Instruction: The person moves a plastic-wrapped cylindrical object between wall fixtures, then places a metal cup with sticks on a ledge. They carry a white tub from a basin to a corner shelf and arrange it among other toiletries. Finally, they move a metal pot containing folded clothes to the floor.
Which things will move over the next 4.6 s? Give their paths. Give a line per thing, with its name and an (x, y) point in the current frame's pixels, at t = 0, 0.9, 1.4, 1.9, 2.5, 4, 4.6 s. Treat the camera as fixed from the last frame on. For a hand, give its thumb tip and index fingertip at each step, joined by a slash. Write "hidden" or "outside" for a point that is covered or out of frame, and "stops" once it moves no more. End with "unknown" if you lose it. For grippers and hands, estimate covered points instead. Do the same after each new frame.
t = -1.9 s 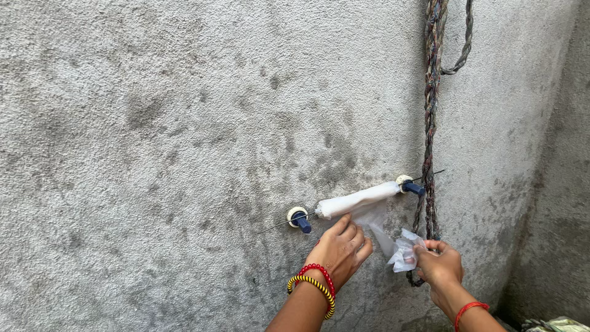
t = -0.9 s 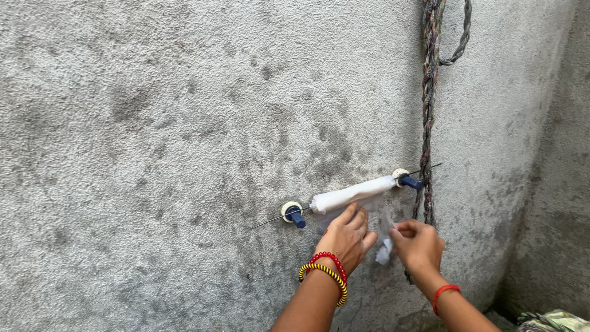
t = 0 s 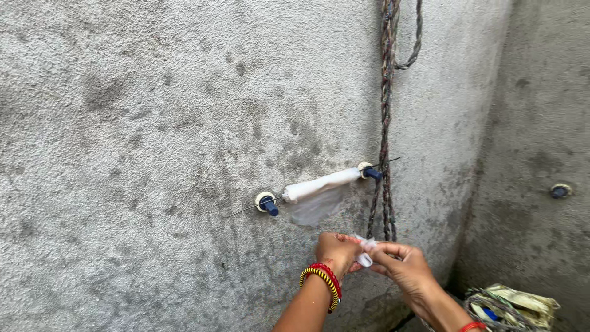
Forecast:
torn piece of white tissue: (366, 252) (371, 259) (387, 259) (401, 263) (421, 285) (494, 289) (515, 279)
left hand: (361, 246)/(358, 246) (367, 257)/(362, 247) (383, 258)/(377, 253) (395, 269)/(396, 262) (415, 286)/(415, 281) (466, 308)/(447, 294) (468, 330)/(453, 305)
right hand: (371, 248)/(366, 254) (379, 269)/(373, 261) (393, 263)/(392, 257) (404, 269)/(406, 260) (426, 291)/(423, 276) (495, 295)/(497, 286) (511, 288)/(518, 287)

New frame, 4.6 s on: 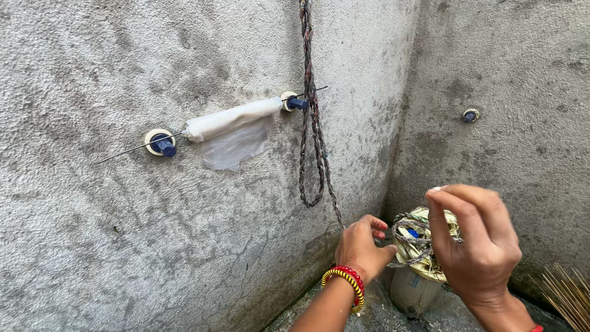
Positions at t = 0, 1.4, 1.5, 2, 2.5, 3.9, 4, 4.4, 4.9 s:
brown stick broom: (569, 299) (569, 299) (569, 299) (569, 299) outside outside outside stops
left hand: (395, 250)/(382, 230) (387, 290)/(382, 293) (385, 289)/(380, 294) (425, 293)/(422, 298) (502, 302)/(498, 307) (531, 319)/(513, 299) (525, 318)/(510, 299) (495, 317)/(478, 296) (435, 297)/(413, 261)
right hand: (431, 200)/(438, 197) outside outside outside outside outside outside outside (518, 312)/(531, 299)

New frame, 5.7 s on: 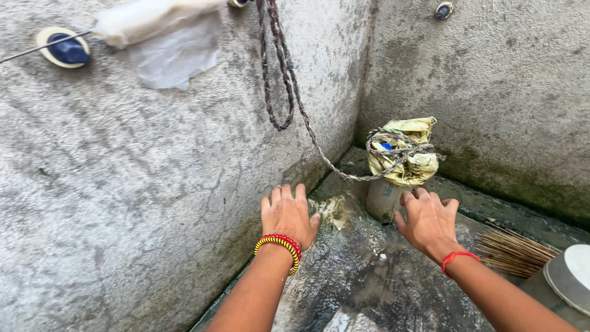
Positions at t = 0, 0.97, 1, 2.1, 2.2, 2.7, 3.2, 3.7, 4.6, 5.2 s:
left hand: (316, 217)/(297, 188) (260, 239)/(244, 191) (259, 241)/(244, 192) (512, 294)/(474, 207) (550, 301)/(508, 209) outside unknown
right hand: (396, 213)/(407, 203) (388, 301)/(413, 282) (390, 306)/(415, 288) outside outside outside unknown

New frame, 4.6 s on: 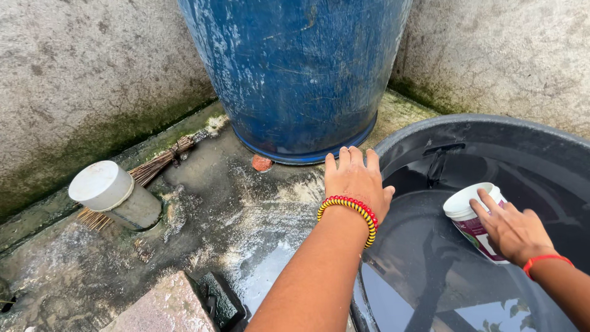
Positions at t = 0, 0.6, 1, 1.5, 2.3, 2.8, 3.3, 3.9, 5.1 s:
white plastic tub with purple label: (479, 223) (486, 225) (530, 252) (542, 196) (180, 143) outside outside hidden hidden
left hand: (391, 189)/(365, 149) (371, 213)/(368, 168) (368, 222)/(357, 168) (320, 204)/(305, 156) (117, 127)/(107, 144) outside outside unknown
right hand: (492, 227)/(475, 200) (492, 228)/(484, 217) (478, 247)/(478, 233) (485, 197)/(493, 191) (190, 149)/(233, 126) outside outside unknown

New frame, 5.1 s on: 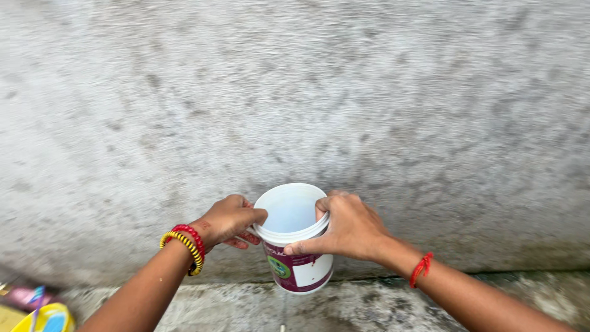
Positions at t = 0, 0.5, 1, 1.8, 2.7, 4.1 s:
white plastic tub with purple label: (295, 240) (210, 263) (165, 250) (132, 259) (89, 303) (141, 271)
left hand: (264, 217)/(256, 217) (176, 252)/(178, 237) (136, 242)/(147, 229) (98, 278)/(102, 263) outside/(56, 323) (137, 289)/(129, 283)
right hand: (294, 257)/(328, 230) (198, 282)/(232, 248) (140, 260)/(164, 203) (142, 228)/(145, 261) (62, 299)/(107, 249) (132, 289)/(139, 243)

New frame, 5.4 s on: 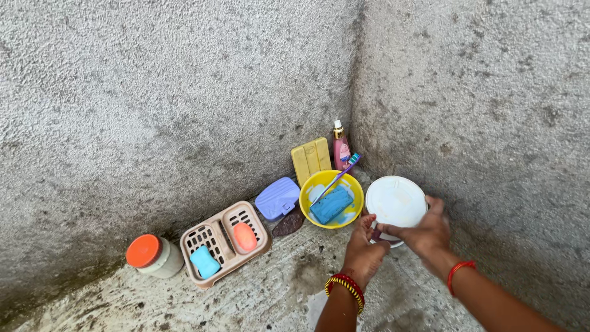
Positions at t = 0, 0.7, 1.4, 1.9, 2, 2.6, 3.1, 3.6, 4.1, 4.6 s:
left hand: (386, 245)/(374, 217) (370, 249)/(355, 224) (343, 241)/(326, 217) (284, 258)/(254, 242) (267, 265)/(236, 256) (233, 272)/(188, 270) (232, 274)/(211, 264) (223, 279)/(190, 279) (228, 279)/(203, 273) (209, 270)/(212, 271)
right hand: (381, 228)/(430, 200) (371, 222)/(419, 194) (380, 232)/(405, 196) (314, 280)/(316, 252) (309, 287)/(311, 258) (267, 284)/(268, 240) (266, 279)/(275, 250) (260, 280)/(261, 267) (268, 280)/(263, 263) (245, 285)/(247, 265)

